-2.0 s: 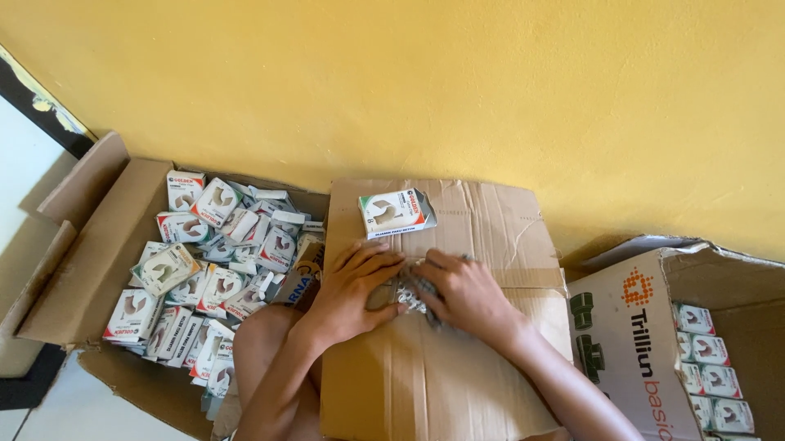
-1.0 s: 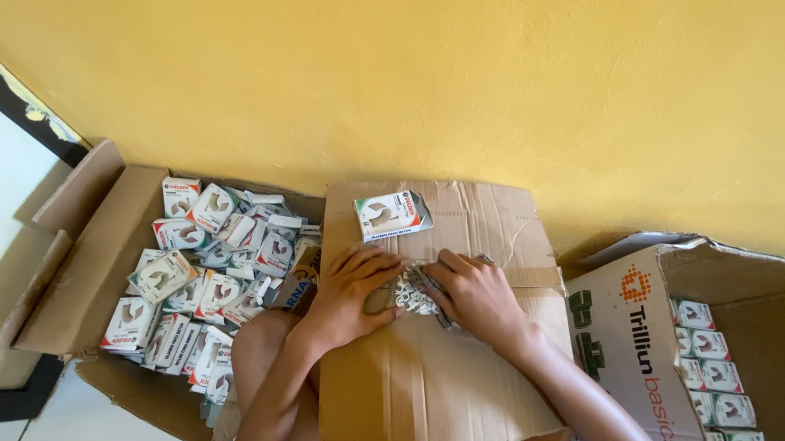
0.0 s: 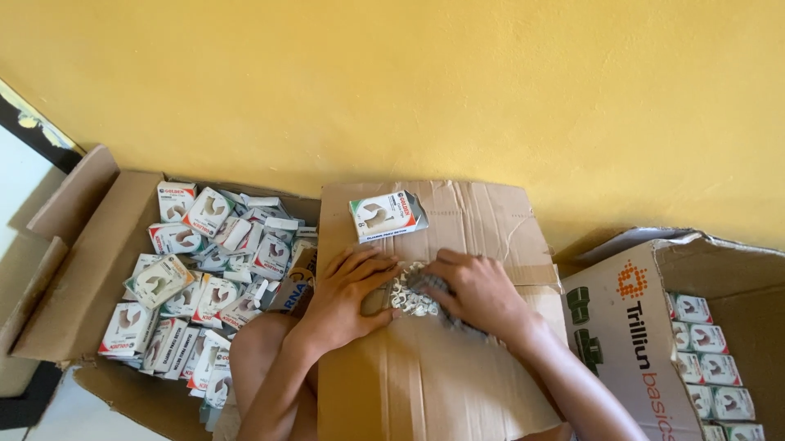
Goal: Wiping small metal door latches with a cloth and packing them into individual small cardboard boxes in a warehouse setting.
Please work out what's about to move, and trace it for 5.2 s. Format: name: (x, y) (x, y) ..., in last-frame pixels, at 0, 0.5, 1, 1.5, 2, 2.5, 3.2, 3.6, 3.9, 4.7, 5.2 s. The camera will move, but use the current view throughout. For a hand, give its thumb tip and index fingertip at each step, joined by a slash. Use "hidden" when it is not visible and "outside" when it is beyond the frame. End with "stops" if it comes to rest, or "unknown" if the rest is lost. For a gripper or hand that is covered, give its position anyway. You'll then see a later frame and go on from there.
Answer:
grey checked cloth: (439, 298) (439, 306) (444, 306) (446, 293) (423, 289) (425, 289) (433, 297) (444, 301) (442, 295) (445, 280) (453, 301)
left hand: (396, 314)/(401, 270) (399, 314)/(402, 271) (400, 316)/(402, 271) (399, 316)/(402, 269) (396, 318)/(395, 273) (397, 317)/(392, 270) (403, 320)/(397, 272) (401, 318)/(400, 274) (403, 315)/(399, 276) (393, 295)/(402, 270) (408, 300)/(391, 263)
right hand: (427, 294)/(429, 281) (421, 306)/(420, 292) (426, 307)/(424, 291) (434, 291)/(426, 281) (417, 301)/(408, 290) (409, 298)/(407, 282) (409, 315)/(413, 300) (419, 308)/(424, 297) (422, 297)/(417, 279) (423, 296)/(431, 260) (433, 303)/(429, 285)

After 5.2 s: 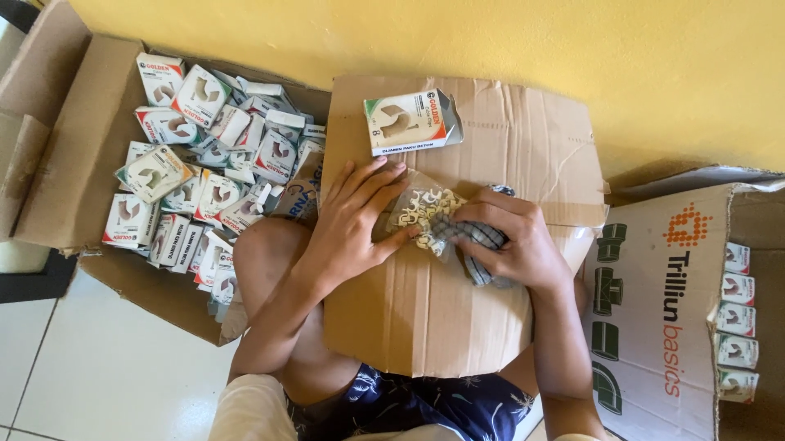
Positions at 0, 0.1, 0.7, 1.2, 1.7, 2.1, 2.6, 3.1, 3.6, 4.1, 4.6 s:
grey checked cloth: (478, 239) (478, 224) (468, 228) (474, 228) (470, 234) (471, 235) (480, 221) (476, 239) (481, 226) (470, 238) (443, 213)
left hand: (423, 232)/(407, 185) (420, 230)/(415, 176) (421, 244)/(413, 195) (415, 246)/(415, 192) (418, 244)/(416, 190) (419, 245)/(417, 191) (418, 243)/(417, 190) (420, 244)/(417, 191) (417, 244)/(416, 191) (422, 249)/(416, 186) (416, 250)/(410, 190)
right hand: (453, 238)/(451, 218) (459, 215)/(460, 198) (444, 244)/(433, 229) (452, 225)/(447, 202) (451, 236)/(445, 215) (452, 233)/(446, 213) (470, 211)/(463, 190) (457, 237)/(450, 219) (466, 217)/(462, 197) (447, 241)/(442, 216) (430, 214)/(434, 191)

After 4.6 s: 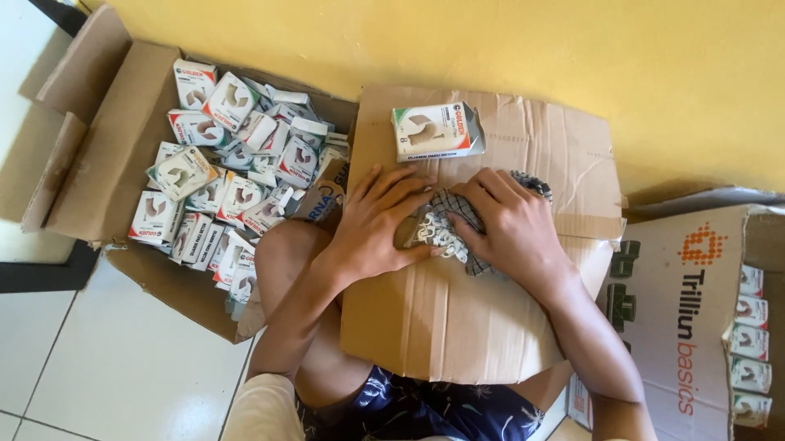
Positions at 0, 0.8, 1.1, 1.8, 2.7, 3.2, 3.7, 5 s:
grey checked cloth: (466, 218) (455, 245) (464, 239) (469, 248) (478, 235) (471, 227) (473, 233) (496, 256)
right hand: (453, 218)/(458, 197) (442, 253)/(437, 235) (455, 243)/(453, 227) (452, 251)/(453, 234) (465, 230)/(468, 212) (454, 226)/(452, 210) (462, 229)/(466, 213) (473, 260)/(469, 241)

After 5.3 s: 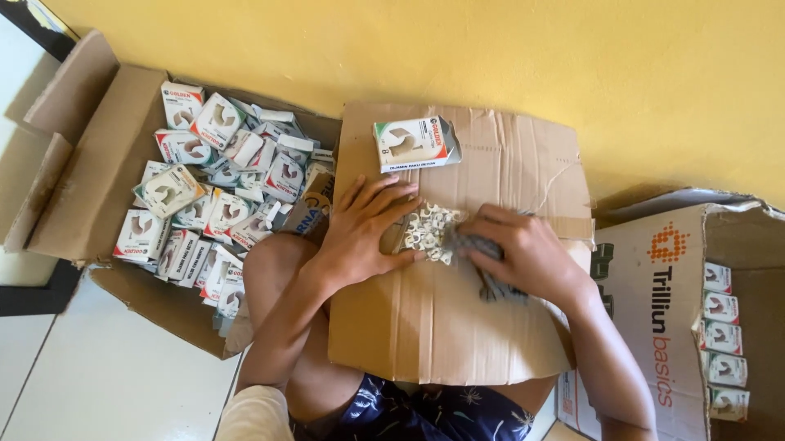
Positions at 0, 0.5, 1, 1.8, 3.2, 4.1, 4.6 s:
grey checked cloth: (481, 252) (465, 255) (449, 246) (443, 245) (439, 230) (443, 249) (453, 233)
clear bag of white clips: (430, 230) (424, 230) (415, 230) (407, 232) (418, 241) (414, 233) (424, 237)
right hand: (461, 253)/(459, 238) (448, 258)/(448, 244) (434, 252)/(433, 231) (426, 249)/(419, 235) (429, 223)/(426, 211) (432, 249)/(428, 234) (447, 228)/(447, 216)

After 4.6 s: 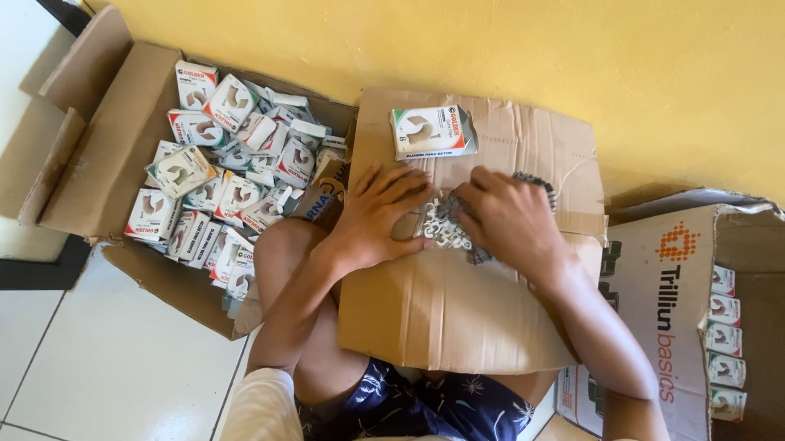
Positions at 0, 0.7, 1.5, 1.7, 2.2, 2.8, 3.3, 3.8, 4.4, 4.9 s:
grey checked cloth: (469, 220) (460, 212) (470, 238) (468, 222) (475, 240) (475, 255) (480, 235) (467, 209) (474, 215) (484, 218)
right hand: (462, 216)/(463, 204) (452, 206)/(453, 191) (458, 237)/(458, 218) (461, 219)/(462, 205) (460, 245)/(463, 229) (460, 254)/(461, 239) (469, 233)/(471, 222) (448, 204)/(450, 190) (462, 210)/(464, 195) (475, 215)/(476, 201)

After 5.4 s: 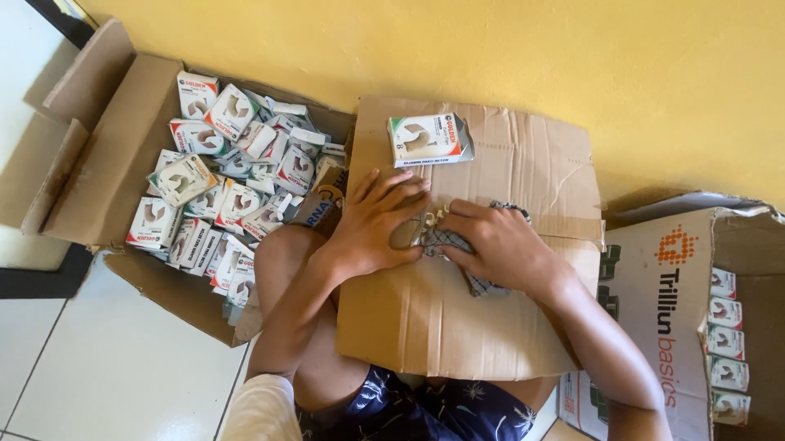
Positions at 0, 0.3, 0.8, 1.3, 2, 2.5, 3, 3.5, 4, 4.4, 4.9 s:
grey checked cloth: (459, 245) (452, 221) (455, 235) (463, 247) (475, 259) (473, 271) (469, 263) (459, 246) (448, 242) (443, 250) (449, 233)
right hand: (442, 248)/(443, 233) (439, 221)/(444, 208) (442, 238)/(447, 221) (448, 249)/(451, 235) (458, 261)/(458, 246) (461, 272)/(460, 256) (459, 268)/(460, 252) (445, 252)/(446, 232) (434, 248)/(436, 228) (431, 254)/(430, 238) (434, 232)/(443, 223)

